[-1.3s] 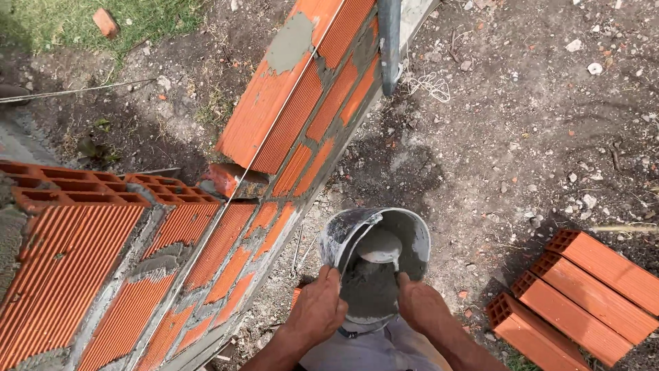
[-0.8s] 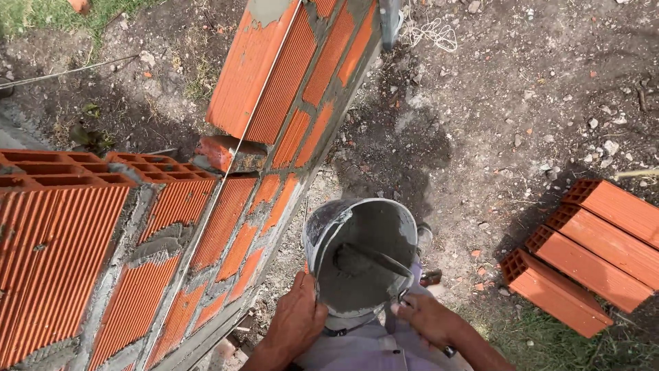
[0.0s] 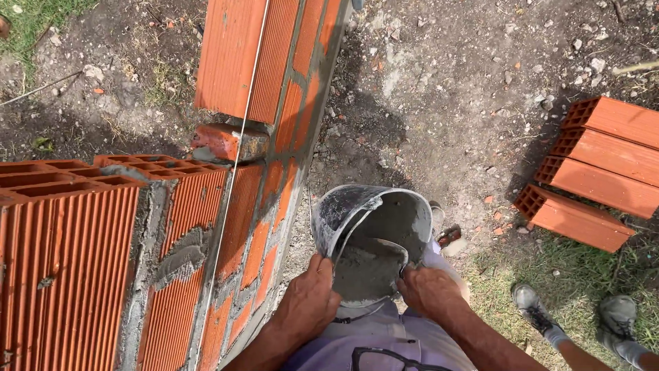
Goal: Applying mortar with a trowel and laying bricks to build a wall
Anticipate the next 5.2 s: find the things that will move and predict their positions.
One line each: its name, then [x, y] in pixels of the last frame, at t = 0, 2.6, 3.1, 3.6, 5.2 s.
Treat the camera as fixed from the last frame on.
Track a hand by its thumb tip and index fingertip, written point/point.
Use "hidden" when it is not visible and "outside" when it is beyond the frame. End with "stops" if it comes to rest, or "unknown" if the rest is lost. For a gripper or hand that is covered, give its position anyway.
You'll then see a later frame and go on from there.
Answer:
nearly empty black mortar bucket: [371, 245] hidden hidden hidden [319, 245]
steel trowel with wooden handle: [383, 255] [248, 231] [259, 222] [291, 252] [379, 176]
right hand: [397, 281]/[412, 290] [260, 234]/[258, 250] [272, 246]/[279, 258] [314, 273]/[325, 282] [380, 246]/[372, 237]

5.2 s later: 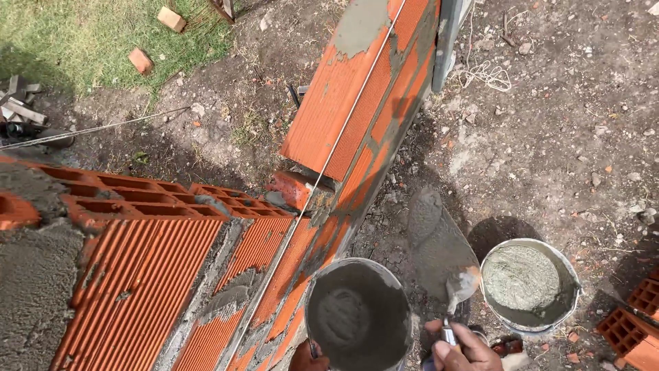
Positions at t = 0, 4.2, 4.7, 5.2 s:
steel trowel with wooden handle: [445, 258] hidden hidden [445, 289]
left hand: [324, 356]/[318, 354] [352, 262]/[344, 248] [316, 176]/[307, 167] [314, 176]/[310, 169]

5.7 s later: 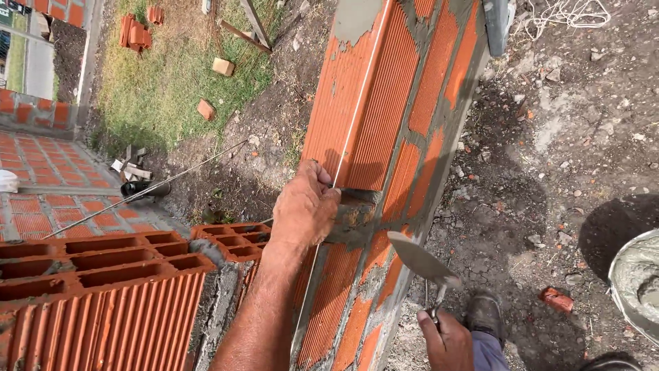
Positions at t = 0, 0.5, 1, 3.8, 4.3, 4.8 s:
steel trowel with wooden handle: [426, 266] [349, 268] [357, 304] [294, 188] [311, 197] [286, 211]
right hand: [420, 314]/[420, 329] [365, 317]/[366, 339] [375, 345]/[371, 367] [322, 232]/[357, 220] [330, 232]/[361, 206] [317, 221]/[341, 239]

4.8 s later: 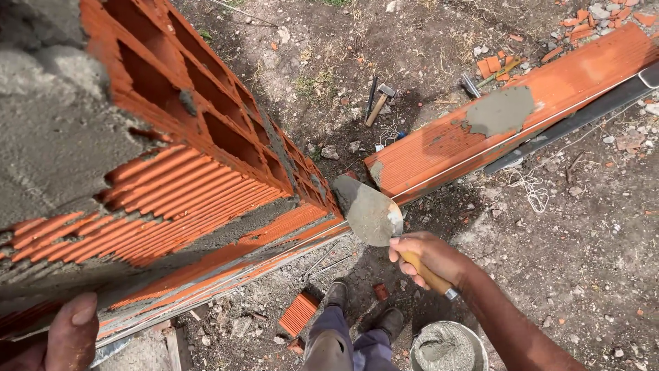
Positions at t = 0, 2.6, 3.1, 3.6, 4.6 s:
steel trowel with wooden handle: [373, 216] outside hidden hidden [401, 285]
bucket full of mortar: [448, 349] [448, 349] [421, 359] outside [374, 317]
right hand: [392, 243]/[394, 262] outside unknown

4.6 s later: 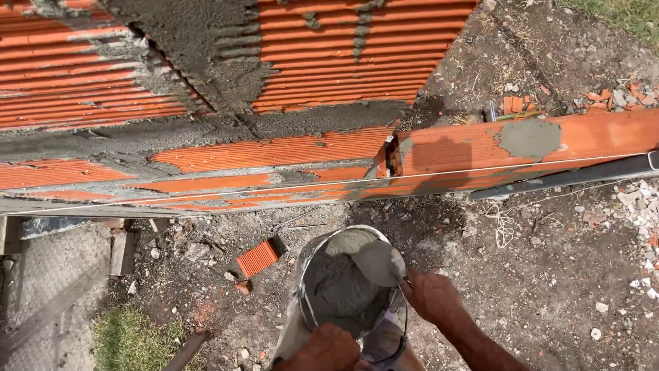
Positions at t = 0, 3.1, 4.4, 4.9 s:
steel trowel with wooden handle: [381, 264] [386, 128] [434, 96] [483, 120]
right hand: [399, 281]/[410, 282] [411, 125]/[407, 123] [487, 104]/[487, 105] [514, 151]/[506, 137]

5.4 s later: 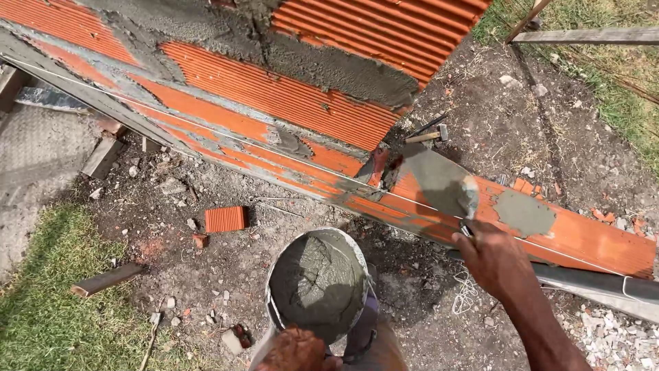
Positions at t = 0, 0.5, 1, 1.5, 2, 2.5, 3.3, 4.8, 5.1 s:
steel trowel with wooden handle: [446, 185] [350, 294] [350, 270] [383, 258] [431, 181] [453, 177] [422, 178] [448, 134] [470, 189]
bucket full of mortar: [317, 285] [320, 284] [323, 288] [323, 279] [325, 279] [329, 278] [334, 277] [339, 287] [342, 283]
left hand: [337, 363]/[310, 357] outside/[313, 368] outside/[319, 370] [354, 355]/[326, 354] [356, 351]/[331, 348] [360, 345]/[332, 345] [367, 345]/[339, 345] [378, 349]/[351, 348] [382, 351]/[352, 352]
right hand: [456, 239]/[463, 238] [372, 301]/[387, 312] [372, 281]/[383, 292] [415, 281]/[426, 273] [474, 190]/[492, 196] [497, 184]/[518, 184] [467, 200]/[469, 187] [505, 148]/[519, 151] [527, 217]/[528, 199]

